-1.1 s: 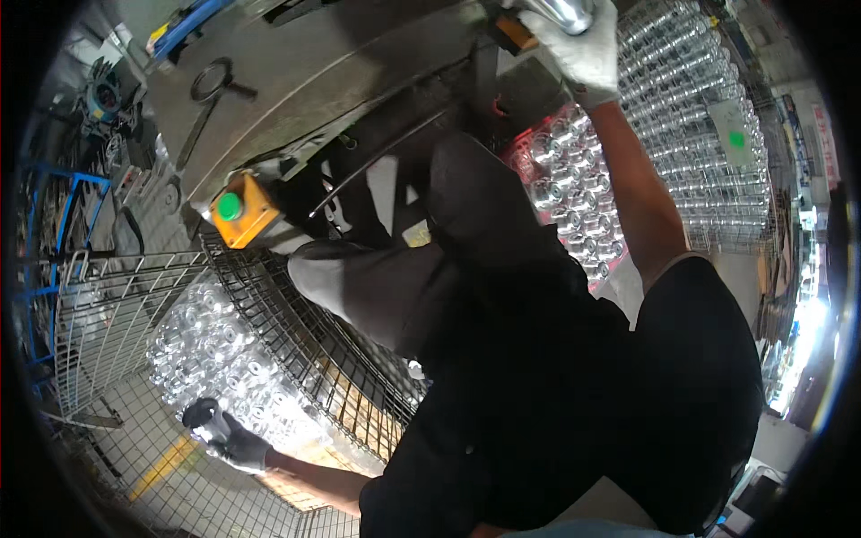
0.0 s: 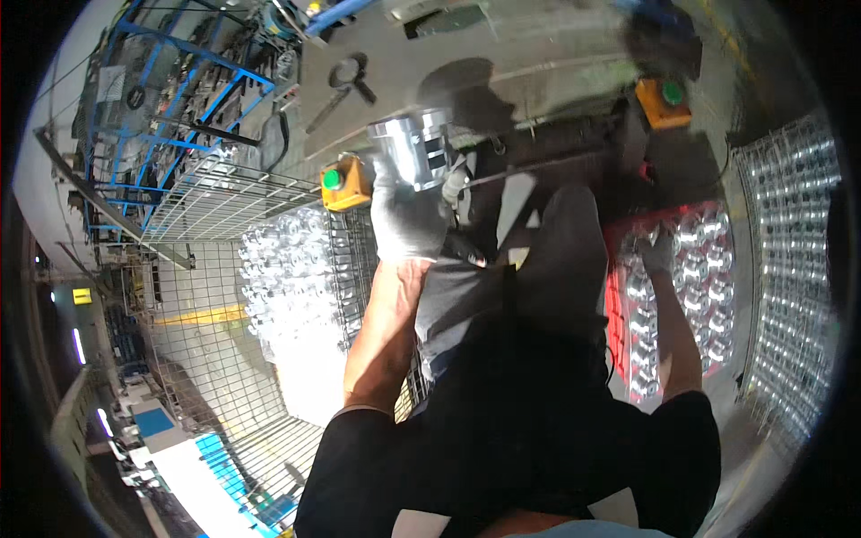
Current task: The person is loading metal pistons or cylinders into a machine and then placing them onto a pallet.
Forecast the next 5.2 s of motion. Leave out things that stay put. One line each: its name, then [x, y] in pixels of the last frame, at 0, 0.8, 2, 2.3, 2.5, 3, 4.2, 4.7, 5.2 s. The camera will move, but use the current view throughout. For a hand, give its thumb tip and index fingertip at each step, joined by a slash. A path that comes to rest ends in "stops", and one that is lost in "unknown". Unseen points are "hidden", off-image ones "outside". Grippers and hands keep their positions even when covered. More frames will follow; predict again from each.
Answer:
shiny metal piston: [410, 148] outside outside stops
clear plastic divider tray: hidden hidden hidden hidden hidden hidden [378, 404] [370, 433] [361, 455]
left hand: [381, 160]/[414, 135] outside outside [311, 122]/[304, 103] [371, 188]/[337, 155] [386, 205]/[347, 166] [429, 362]/[418, 368] [379, 440]/[398, 437] [356, 448]/[369, 453]
right hand: [643, 237]/[663, 220] [621, 184]/[636, 156] outside [650, 27]/[649, 17] [677, 109]/[692, 78] [653, 121]/[673, 86] [538, 184]/[539, 154] [483, 194]/[477, 168] [427, 223]/[416, 205]

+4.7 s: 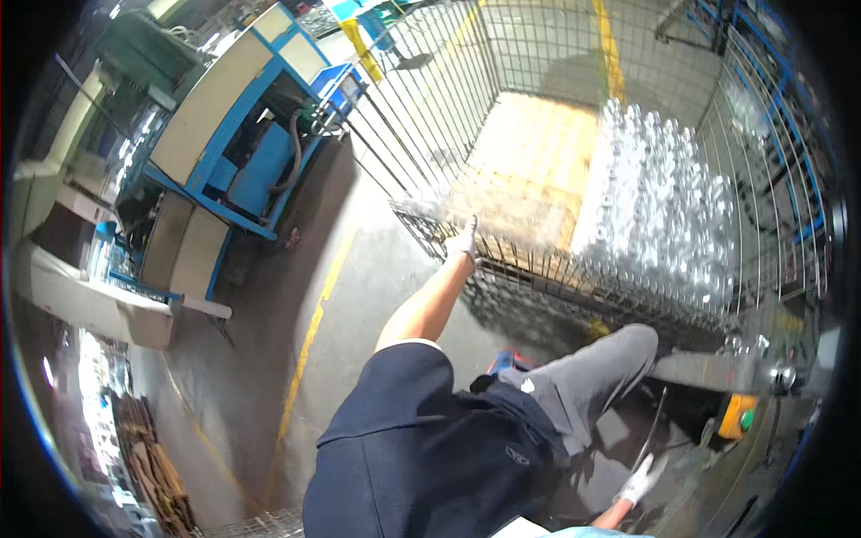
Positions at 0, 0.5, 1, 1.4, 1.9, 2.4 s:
clear plastic divider tray: [484, 215] [468, 206] [474, 155] [607, 257] [702, 358] outside
left hand: [471, 221]/[463, 236] [478, 201]/[462, 207] [383, 216]/[400, 200] [432, 228]/[465, 208] [580, 209]/[602, 185] outside
right hand: [652, 455]/[667, 454] [665, 402]/[679, 393] [693, 278]/[719, 260] [717, 318]/[728, 307] [690, 490]/[709, 485] outside

